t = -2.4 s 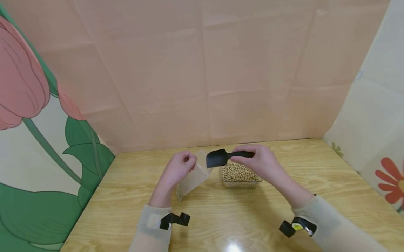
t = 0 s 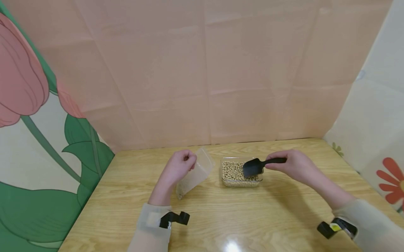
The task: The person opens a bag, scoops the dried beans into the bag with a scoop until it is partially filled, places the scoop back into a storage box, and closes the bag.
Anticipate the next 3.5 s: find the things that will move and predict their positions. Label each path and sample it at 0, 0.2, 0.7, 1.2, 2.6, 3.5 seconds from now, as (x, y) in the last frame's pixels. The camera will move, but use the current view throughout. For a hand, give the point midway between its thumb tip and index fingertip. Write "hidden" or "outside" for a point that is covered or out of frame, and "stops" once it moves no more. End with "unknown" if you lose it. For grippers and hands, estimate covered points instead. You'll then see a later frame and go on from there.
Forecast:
black plastic scoop: (259, 165) (260, 165) (257, 167) (253, 170) (246, 171) (248, 167)
right hand: (272, 164) (272, 163) (269, 166) (264, 169) (259, 171) (263, 168)

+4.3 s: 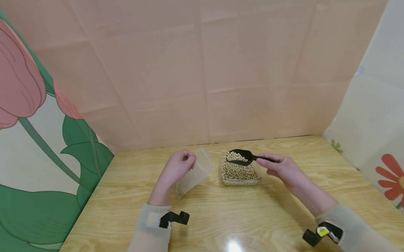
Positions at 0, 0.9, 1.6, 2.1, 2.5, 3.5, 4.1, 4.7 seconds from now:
black plastic scoop: (247, 157) (233, 154) (221, 155) (220, 155) (220, 155) (225, 153) (246, 154) (256, 158)
right hand: (264, 158) (251, 154) (237, 154) (235, 155) (234, 155) (240, 153) (262, 155) (271, 158)

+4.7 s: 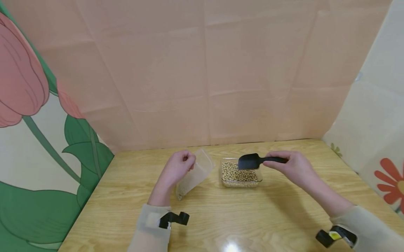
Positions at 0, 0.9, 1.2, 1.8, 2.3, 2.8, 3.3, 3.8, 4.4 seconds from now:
black plastic scoop: (257, 160) (263, 161) (263, 162) (257, 166) (254, 169) (250, 171) stops
right hand: (272, 160) (276, 159) (275, 161) (268, 164) (264, 167) (261, 169) (260, 170) (260, 170) (264, 169)

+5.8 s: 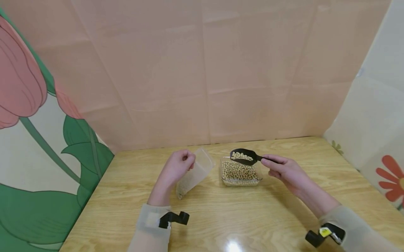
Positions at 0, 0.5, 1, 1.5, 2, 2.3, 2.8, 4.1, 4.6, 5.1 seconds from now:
black plastic scoop: (252, 157) (250, 154) (240, 153) (230, 154) (223, 153) (222, 153) (221, 153) (224, 152) (237, 150) (247, 153)
right hand: (270, 160) (267, 156) (258, 153) (248, 153) (240, 153) (239, 152) (236, 153) (240, 152) (253, 150) (262, 153)

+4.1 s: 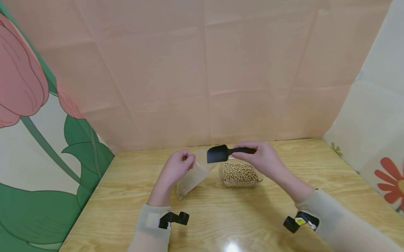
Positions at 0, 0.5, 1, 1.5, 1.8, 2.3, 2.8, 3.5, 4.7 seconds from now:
black plastic scoop: (225, 153) (237, 151) (247, 154) (253, 161) (254, 164) (256, 168) (256, 169) (251, 170) (244, 172)
right hand: (241, 153) (253, 151) (262, 154) (268, 160) (269, 163) (270, 167) (268, 168) (263, 169) (256, 172)

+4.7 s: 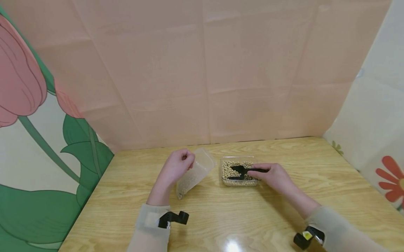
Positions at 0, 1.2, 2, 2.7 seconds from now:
black plastic scoop: (244, 172) (244, 168) (249, 158) (247, 152)
right hand: (256, 171) (259, 168) (265, 160) (263, 154)

